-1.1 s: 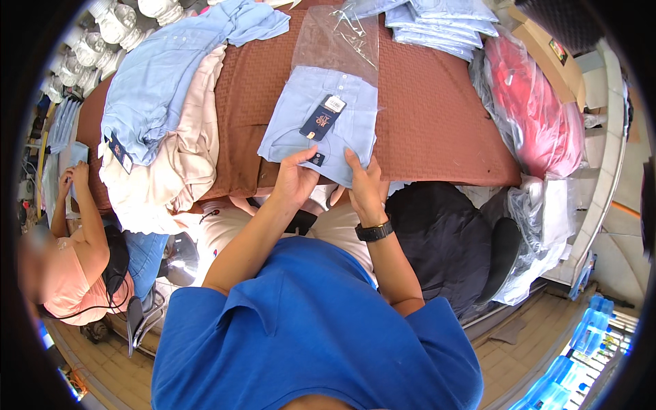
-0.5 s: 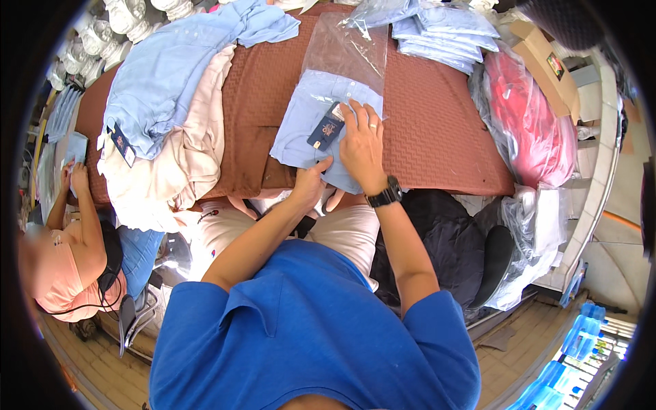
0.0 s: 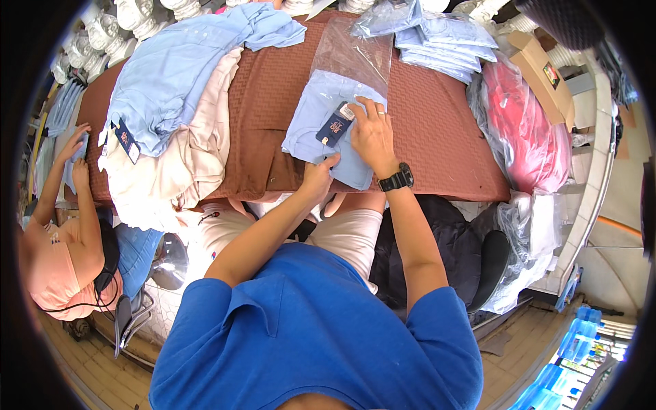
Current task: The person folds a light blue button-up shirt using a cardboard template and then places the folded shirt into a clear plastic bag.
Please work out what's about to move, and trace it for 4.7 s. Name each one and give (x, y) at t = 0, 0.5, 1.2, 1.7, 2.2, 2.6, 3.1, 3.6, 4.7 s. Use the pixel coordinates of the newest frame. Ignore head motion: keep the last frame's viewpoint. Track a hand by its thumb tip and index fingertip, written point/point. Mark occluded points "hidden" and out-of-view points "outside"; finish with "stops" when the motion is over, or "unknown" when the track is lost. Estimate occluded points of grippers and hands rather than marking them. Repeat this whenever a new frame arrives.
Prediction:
left hand: (338, 153)/(335, 141) (339, 187)/(330, 175) (345, 146)/(347, 124) (343, 147)/(347, 126) (297, 138)/(299, 118) (293, 144)/(291, 122) (302, 158)/(284, 143) (321, 154)/(317, 150) (336, 144)/(339, 139)
right hand: (363, 119)/(353, 107) (357, 114)/(356, 113) (358, 110)/(359, 107) (358, 107)/(358, 107) (383, 148)/(391, 149) (368, 171)/(375, 168) (364, 166)/(370, 169) (371, 163)/(369, 163) (360, 112)/(352, 95)

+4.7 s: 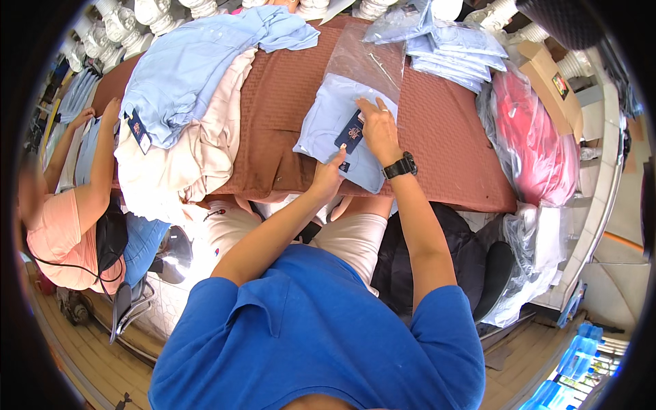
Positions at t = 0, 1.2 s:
folded light blue shirt with navy tag: (345, 130) (347, 104)
left hand: (343, 148)/(346, 143) (347, 117)/(346, 107)

